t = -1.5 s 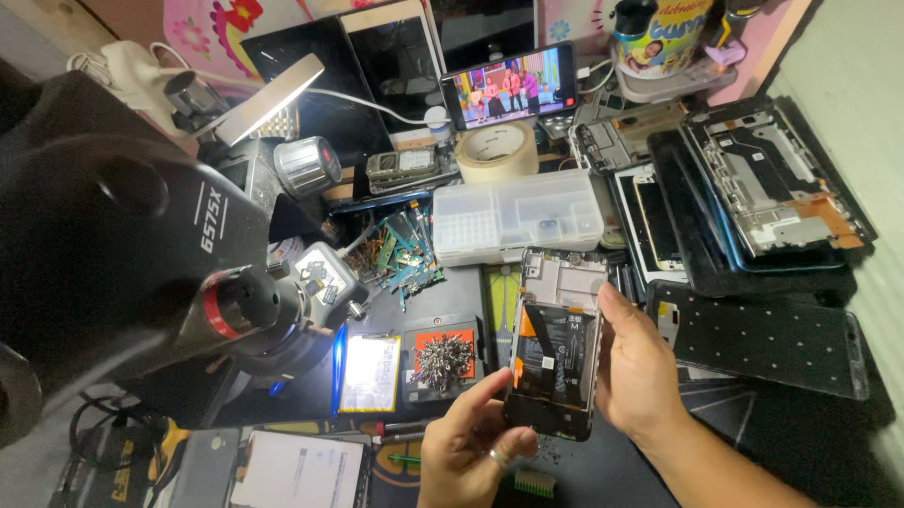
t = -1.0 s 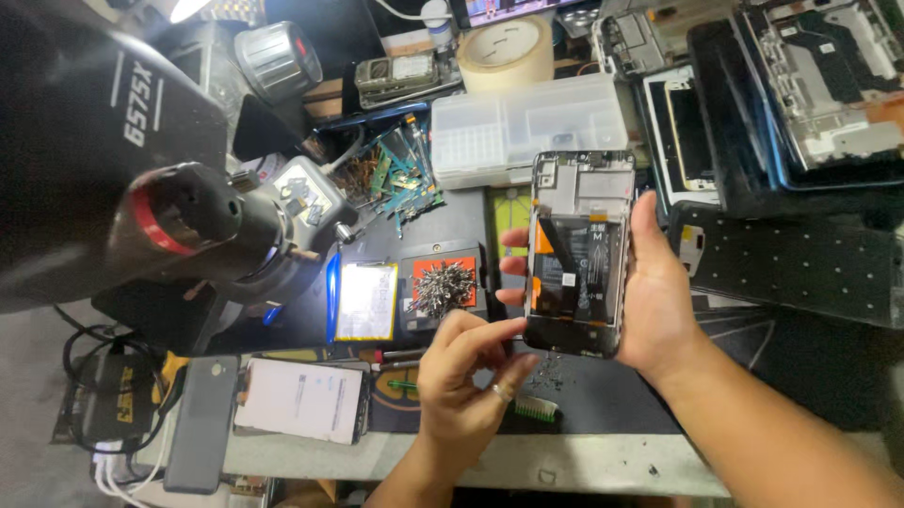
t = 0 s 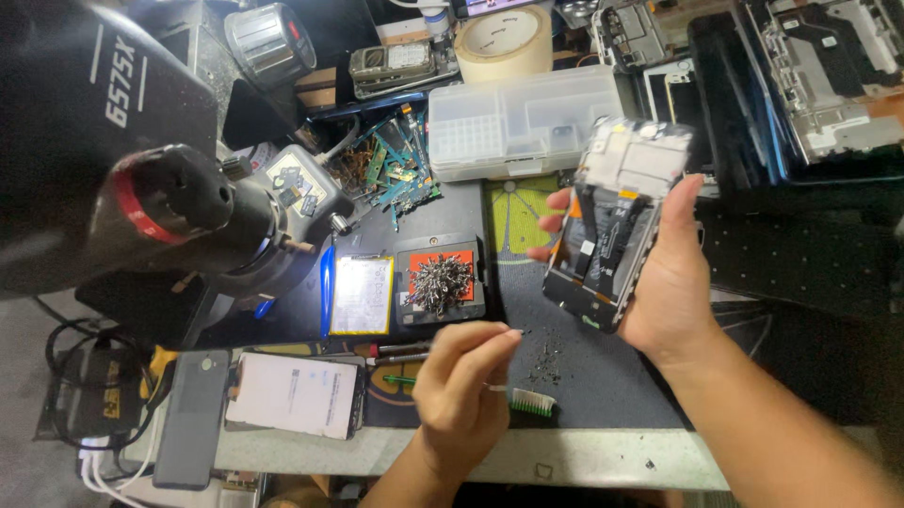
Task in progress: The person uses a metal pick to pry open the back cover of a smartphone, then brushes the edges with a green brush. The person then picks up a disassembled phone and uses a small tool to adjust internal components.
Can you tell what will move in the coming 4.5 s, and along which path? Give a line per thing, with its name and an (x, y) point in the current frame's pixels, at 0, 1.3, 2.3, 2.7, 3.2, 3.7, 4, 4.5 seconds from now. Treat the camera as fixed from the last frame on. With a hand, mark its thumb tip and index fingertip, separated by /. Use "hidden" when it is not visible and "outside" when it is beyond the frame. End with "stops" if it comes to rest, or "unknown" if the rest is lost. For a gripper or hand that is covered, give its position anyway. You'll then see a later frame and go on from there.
disassembled phone with exposed battery: (616, 223) (688, 393) (672, 400) (673, 388) (673, 390) (676, 395) (686, 409) (714, 407)
metal pick tool with red end: (403, 350) hidden (365, 369) (352, 400) (344, 416) (424, 385) (483, 380) (510, 377)
left hand: (503, 346)/(508, 334) (440, 374)/(443, 355) (436, 374)/(430, 377) (342, 407)/(330, 394) (362, 409)/(338, 406) (407, 378)/(418, 351) (456, 372)/(477, 351) (489, 364)/(509, 334)
right hand: (700, 180)/(579, 179) (611, 431)/(681, 323) (613, 437)/(719, 376) (623, 431)/(713, 342) (625, 430)/(721, 346) (627, 438)/(726, 370) (634, 450)/(734, 375) (750, 467)/(778, 360)

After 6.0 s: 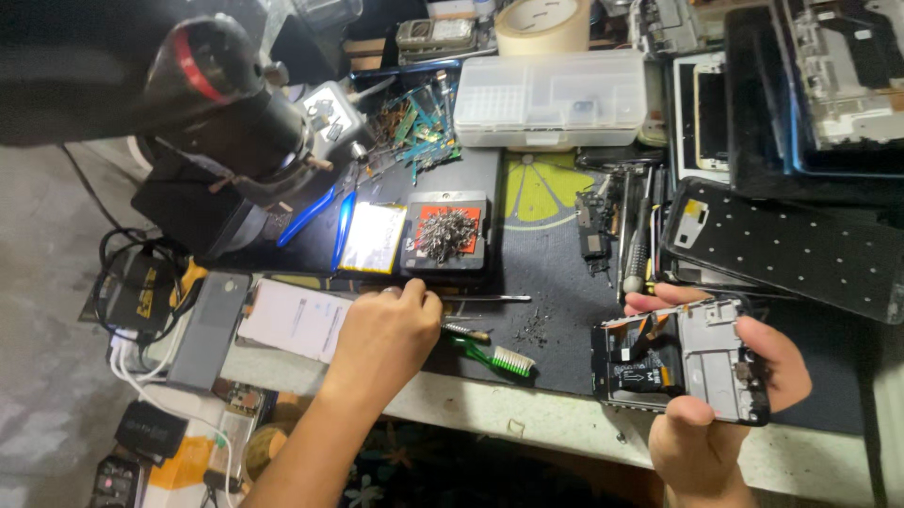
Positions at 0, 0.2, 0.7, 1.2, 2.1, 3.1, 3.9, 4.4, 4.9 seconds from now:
disassembled phone with exposed battery: (681, 360) (677, 361) (676, 359) (682, 373) (701, 353) (706, 353) (709, 364) (700, 359) (671, 365)
metal pick tool with red end: (449, 317) (449, 314) (451, 307) (473, 323) (643, 357) (703, 362) (721, 364) (487, 376) (525, 369)
left hand: (419, 316)/(418, 317) (418, 313)/(417, 316) (424, 307)/(418, 309) (522, 324)/(517, 324) (707, 369)/(706, 349) (680, 375)/(686, 355) (688, 388)/(711, 359) (495, 379)/(491, 359) (518, 391)/(509, 380)
right hand: (686, 410)/(741, 323) (685, 408)/(740, 322) (683, 410)/(741, 323) (671, 369)/(736, 360) (695, 357)/(713, 343) (723, 364)/(707, 340) (749, 376)/(720, 345) (867, 403)/(777, 342) (788, 378)/(761, 371)

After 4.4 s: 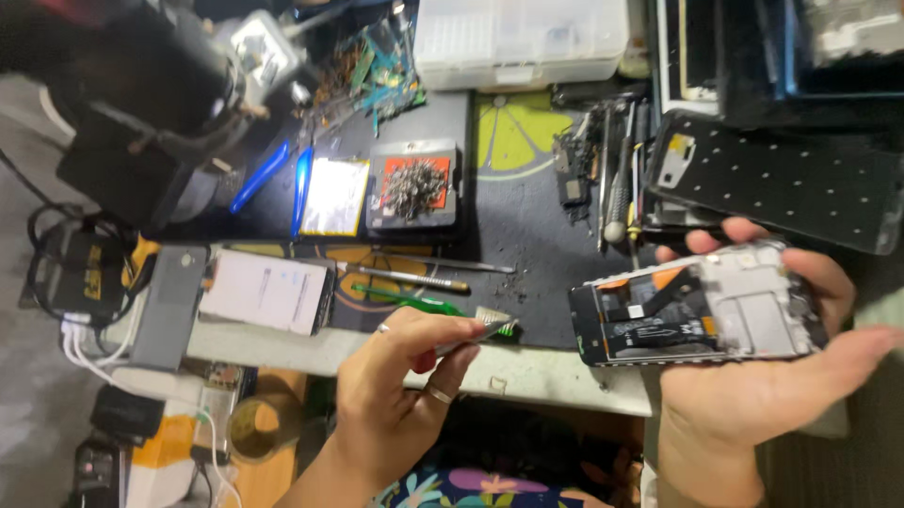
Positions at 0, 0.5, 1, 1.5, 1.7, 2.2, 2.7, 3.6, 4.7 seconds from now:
disassembled phone with exposed battery: (695, 308) (662, 314) (669, 315) (668, 312) (668, 313) (653, 311) stops
metal pick tool with red end: (463, 340) (505, 331) (555, 257) (555, 253) (555, 254) (546, 266) (567, 265) (578, 262) (554, 263)
left hand: (474, 342)/(467, 322) (498, 353)/(487, 344) (559, 262)/(536, 235) (555, 256)/(534, 237) (554, 260)/(533, 242) (543, 289)/(528, 278) (560, 265)/(530, 266) (574, 271)/(559, 253) (547, 271)/(587, 243)
right hand: (878, 346)/(779, 284) (787, 321)/(759, 316) (817, 310)/(777, 291) (817, 313)/(771, 296) (814, 313)/(771, 298) (779, 301)/(758, 286) (774, 313)/(747, 297) (763, 303)/(738, 282) (773, 307)/(744, 278)

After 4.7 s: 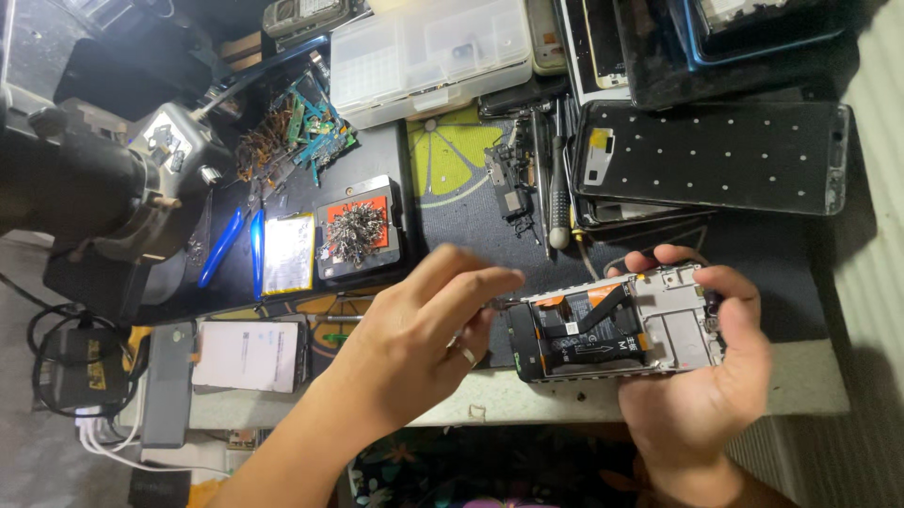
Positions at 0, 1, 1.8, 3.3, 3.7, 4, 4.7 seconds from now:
metal pick tool with red end: (487, 306) (440, 327) (538, 330) (460, 321) (460, 322) (463, 322) (458, 306)
left hand: (485, 314)/(515, 280) (461, 315)/(446, 300) (557, 326)/(543, 311) (450, 337)/(460, 313) (450, 336)/(460, 315) (450, 335)/(462, 313) (457, 322)/(459, 293)
right hand: (743, 307)/(706, 279) (720, 308)/(693, 300) (678, 315)/(662, 305) (691, 291)/(706, 273) stops

